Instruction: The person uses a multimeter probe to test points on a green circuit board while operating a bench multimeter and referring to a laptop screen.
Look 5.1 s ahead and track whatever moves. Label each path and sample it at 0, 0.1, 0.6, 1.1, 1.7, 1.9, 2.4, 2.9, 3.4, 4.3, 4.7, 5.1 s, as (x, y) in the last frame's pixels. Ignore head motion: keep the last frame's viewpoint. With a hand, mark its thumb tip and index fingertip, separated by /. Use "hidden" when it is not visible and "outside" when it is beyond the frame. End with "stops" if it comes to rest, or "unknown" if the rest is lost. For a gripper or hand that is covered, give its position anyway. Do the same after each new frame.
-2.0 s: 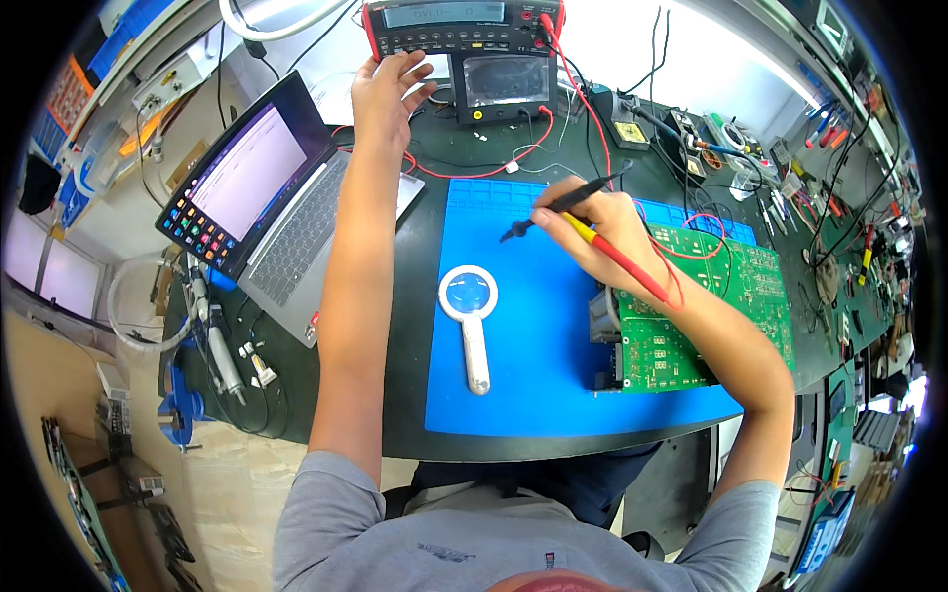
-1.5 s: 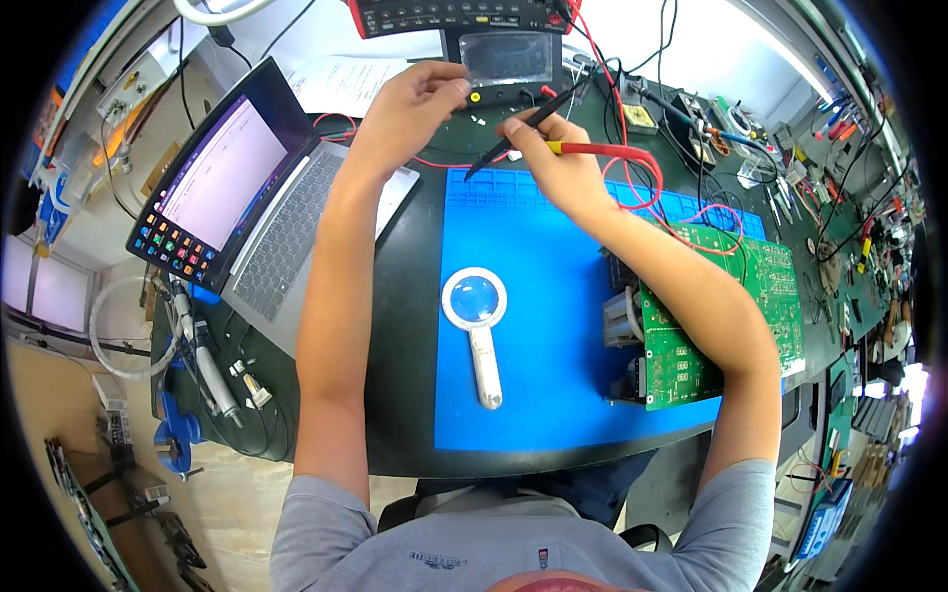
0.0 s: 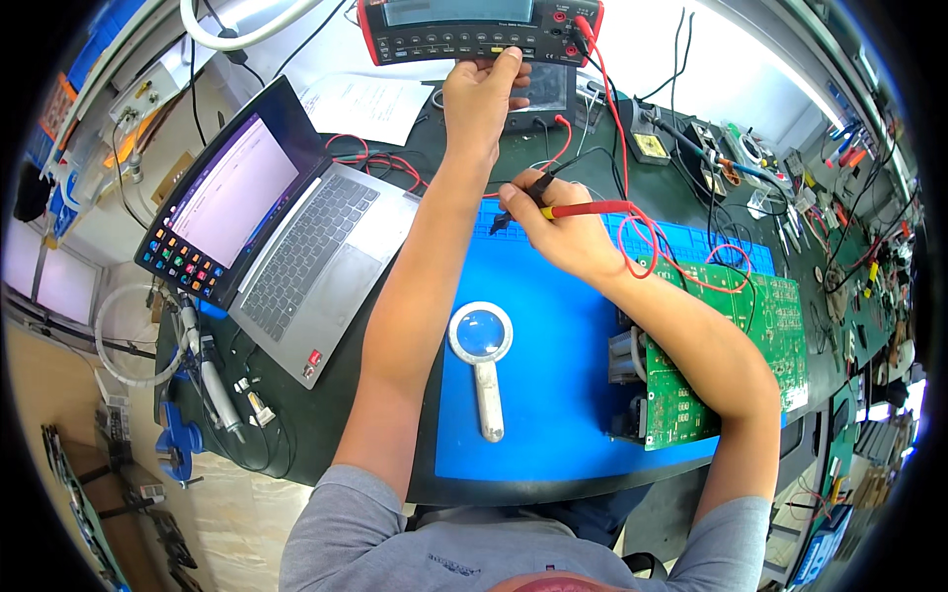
left hand: (518, 51)/(514, 60) (519, 50)/(515, 61) (518, 51)/(516, 61) (518, 51)/(515, 62) (516, 51)/(514, 63) (517, 51)/(515, 62) (523, 52)/(516, 63) (386, 59)/(384, 54) (386, 59)/(377, 46) stops

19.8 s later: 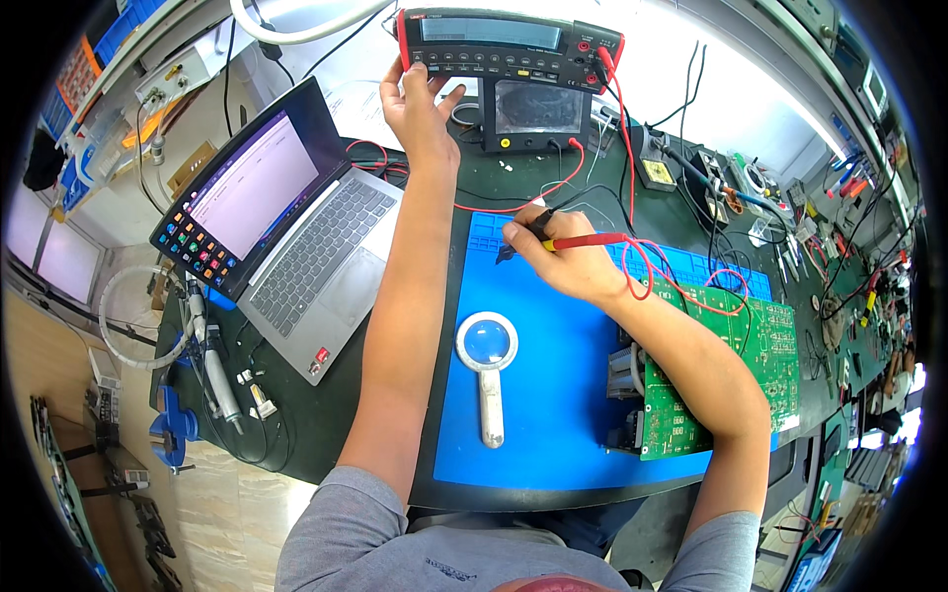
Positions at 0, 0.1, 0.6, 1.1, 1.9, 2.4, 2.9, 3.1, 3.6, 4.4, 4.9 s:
left hand: (421, 66)/(406, 60) (422, 64)/(406, 59) (418, 55)/(407, 57) (417, 57)/(410, 60) (418, 56)/(415, 65) (408, 73)/(424, 66) (433, 71)/(414, 66) (433, 69)/(412, 63) (432, 67)/(412, 64) (540, 74)/(518, 69) (539, 75)/(521, 71)

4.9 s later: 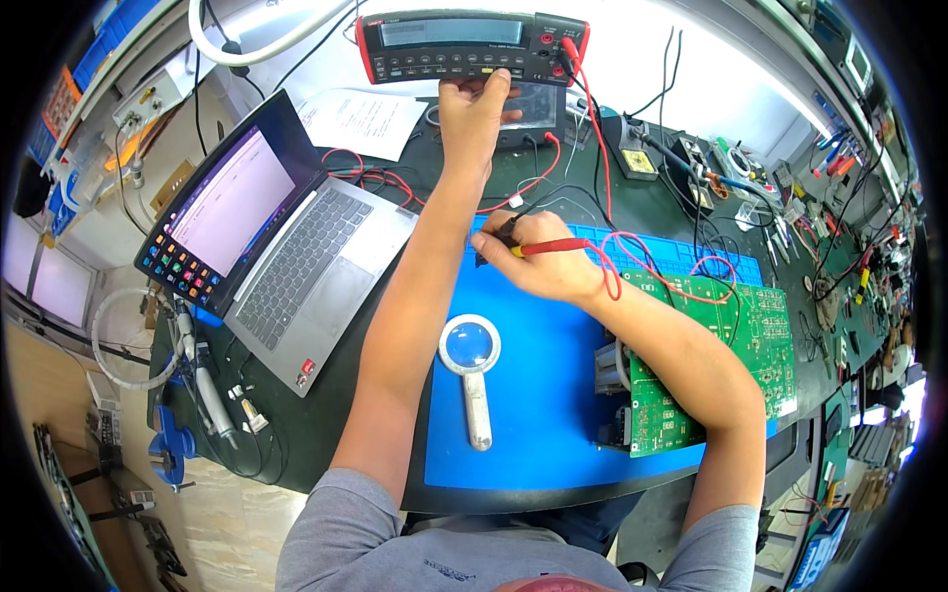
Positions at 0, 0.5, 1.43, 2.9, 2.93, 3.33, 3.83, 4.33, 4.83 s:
left hand: (505, 71)/(488, 68) (507, 72)/(484, 68) (507, 72)/(485, 67) (459, 66)/(461, 68) (455, 65)/(457, 68) (420, 68)/(420, 71) stops

